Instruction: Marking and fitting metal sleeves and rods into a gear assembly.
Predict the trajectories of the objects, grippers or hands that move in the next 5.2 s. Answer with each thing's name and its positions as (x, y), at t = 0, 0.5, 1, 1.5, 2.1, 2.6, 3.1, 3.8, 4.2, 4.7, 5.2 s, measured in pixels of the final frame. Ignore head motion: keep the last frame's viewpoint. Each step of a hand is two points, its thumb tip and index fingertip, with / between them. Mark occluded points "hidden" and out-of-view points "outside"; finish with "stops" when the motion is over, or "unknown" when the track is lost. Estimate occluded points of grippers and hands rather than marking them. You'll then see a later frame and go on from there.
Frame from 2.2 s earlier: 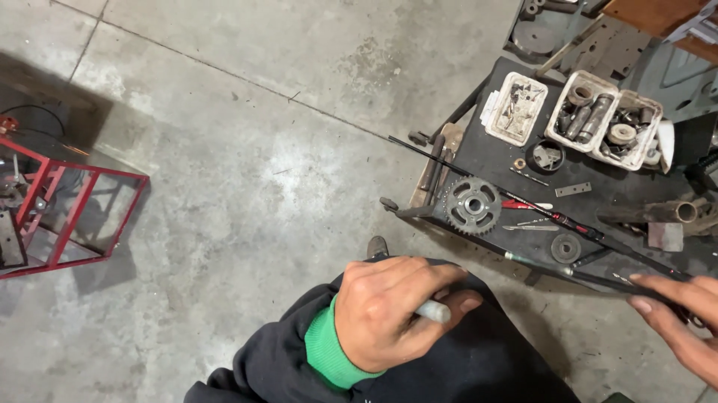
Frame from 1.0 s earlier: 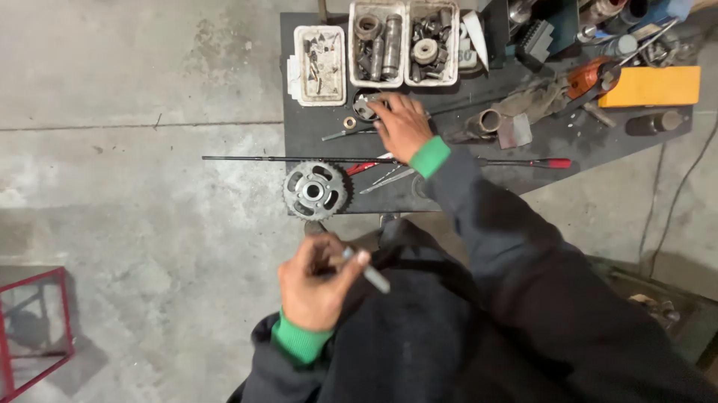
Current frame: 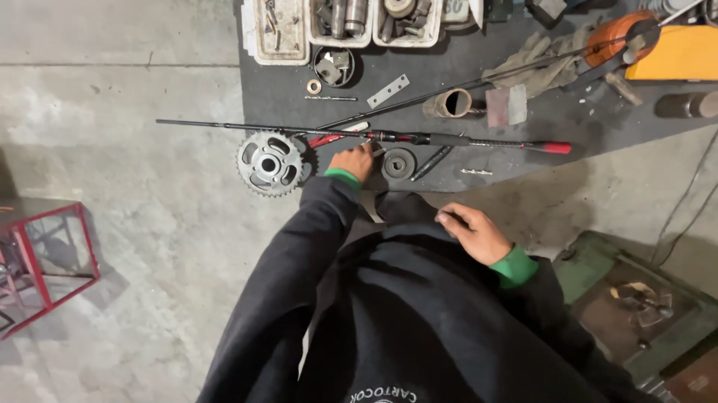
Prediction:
grey cylindrical sleeve: (447, 217) (426, 209) (350, 267) outside outside outside outside outside outside outside outside
flat metal knife: (368, 156) (351, 212) (284, 320) outside outside outside outside outside outside outside outside
left hand: (364, 158)/(361, 149) (352, 242)/(342, 223) (290, 342)/(279, 320) outside outside outside outside outside outside outside outside
right hand: (443, 220)/(440, 221) (408, 220)/(404, 221) (339, 291)/(336, 285) outside outside outside outside outside outside outside outside

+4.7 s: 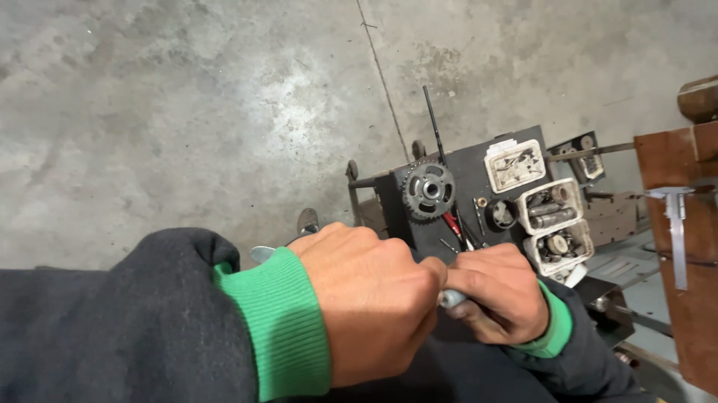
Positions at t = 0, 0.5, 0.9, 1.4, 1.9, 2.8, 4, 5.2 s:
grey cylindrical sleeve: (451, 298) (452, 300) (465, 297) (461, 280) (460, 288) (480, 292) (453, 282) (489, 292)
flat metal knife: (342, 275) (344, 280) (350, 272) (346, 254) (347, 270) (355, 268) (330, 272) (338, 273)
left hand: (418, 309)/(391, 304) (421, 306)/(390, 315) (422, 303)/(418, 291) (422, 278)/(411, 272) (411, 295)/(405, 281) (450, 299)/(423, 296) (401, 297)/(389, 284) (426, 297)/(440, 257)
right hand: (445, 304)/(436, 288) (443, 295)/(444, 279) (453, 294)/(450, 279) (447, 288)/(449, 270) (464, 296)/(452, 295) (476, 297)/(467, 318) (452, 290)/(442, 266) (504, 297)/(465, 289)

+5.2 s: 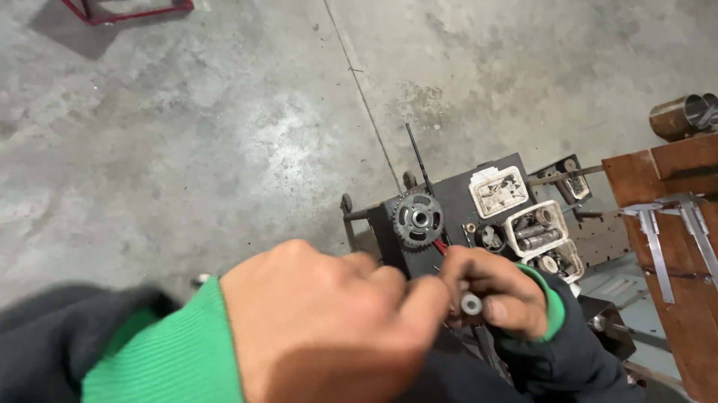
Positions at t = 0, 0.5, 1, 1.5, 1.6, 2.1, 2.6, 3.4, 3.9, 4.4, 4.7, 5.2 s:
grey cylindrical sleeve: (471, 305) (474, 310) (461, 296) (464, 308) (465, 312) (461, 312) (459, 303) (455, 288) (447, 290) (450, 296) (447, 295) (442, 293)
flat metal knife: (325, 293) (448, 309) (331, 304) (326, 302) (326, 304) (324, 306) (322, 303) (319, 288) (317, 289) (311, 289) (313, 295) (301, 289)
left hand: (409, 311)/(420, 273) (408, 329)/(386, 315) (399, 314)/(390, 301) (409, 301)/(407, 288) (413, 300)/(409, 292) (411, 300)/(407, 288) (422, 292)/(407, 304) (391, 308)/(396, 284) (379, 307)/(382, 289) (405, 289)/(399, 272) (406, 295)/(403, 282) (398, 288)/(391, 277)
right hand: (484, 308)/(449, 304) (463, 323)/(479, 293) (451, 308)/(467, 281) (467, 317)/(447, 290) (473, 319)/(446, 294) (459, 323)/(459, 301) (470, 322)/(441, 314) (450, 301)/(438, 276) (433, 293)/(430, 273) (440, 310)/(424, 287) (431, 301)/(423, 283) (430, 300)/(421, 279)

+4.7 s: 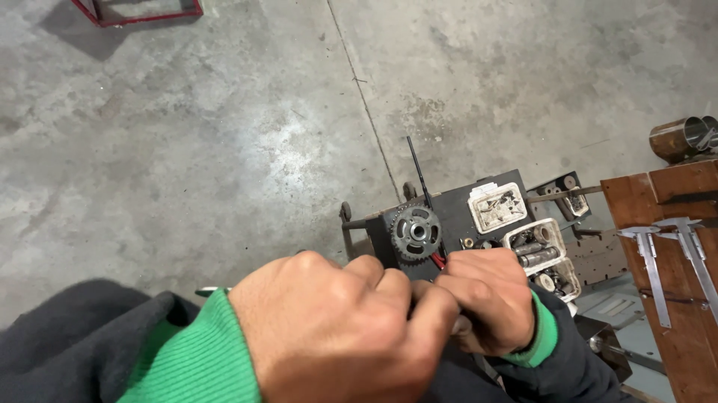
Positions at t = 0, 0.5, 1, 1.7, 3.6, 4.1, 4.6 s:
grey cylindrical sleeve: (453, 304) (449, 302) (461, 307) (481, 316) (467, 349) (455, 332) (455, 322)
flat metal knife: (322, 300) (310, 294) (322, 297) (298, 292) hidden (307, 311) (307, 312)
left hand: (415, 303)/(411, 290) (407, 296)/(399, 285) (422, 294)/(416, 283) (398, 291)/(399, 296) unknown
right hand: (437, 310)/(429, 292) (436, 309)/(427, 288) (452, 324)/(435, 319) (492, 305)/(477, 345) (435, 316)/(429, 313) (452, 307)/(442, 316) (436, 313)/(435, 295)

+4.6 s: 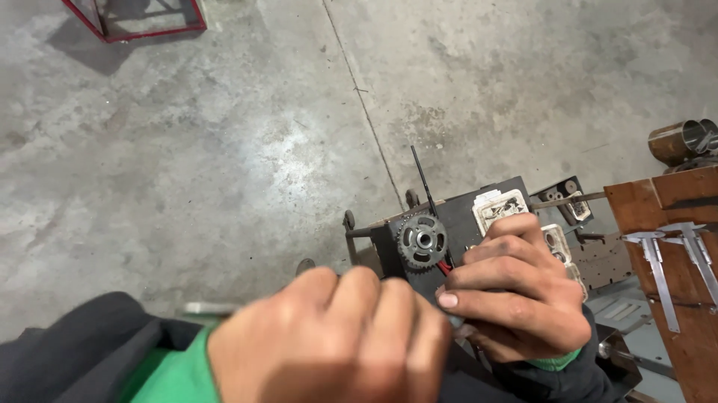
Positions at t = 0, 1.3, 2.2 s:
grey cylindrical sleeve: (459, 326) (454, 309) (463, 296)
flat metal knife: (314, 318) (344, 307) (312, 292)
left hand: (399, 293)/(388, 309) (417, 325)/(391, 328) (425, 280)/(406, 297)
right hand: (440, 317)/(439, 300) (458, 291)/(460, 309) (456, 305)/(453, 275)

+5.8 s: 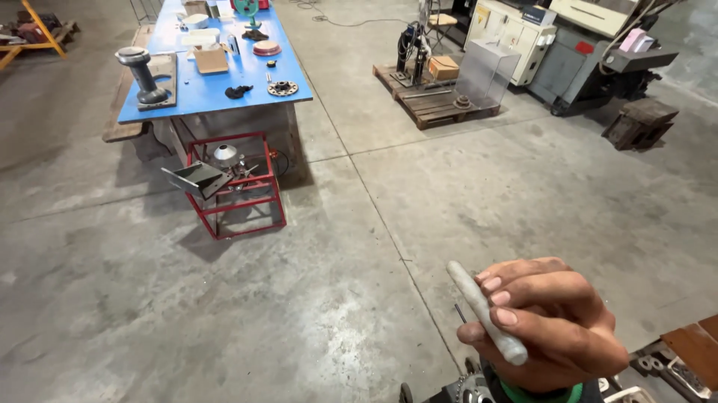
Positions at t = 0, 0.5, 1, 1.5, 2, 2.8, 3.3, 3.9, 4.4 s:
grey cylindrical sleeve: (486, 311) (495, 308) (527, 245) (556, 254) (502, 263) outside outside outside outside
flat metal knife: hidden hidden hidden hidden (376, 384) outside outside outside outside
right hand: (461, 334)/(501, 320) (468, 331)/(517, 317) (543, 216)/(507, 205) (551, 211)/(509, 200) (522, 242)/(489, 225) outside outside outside outside

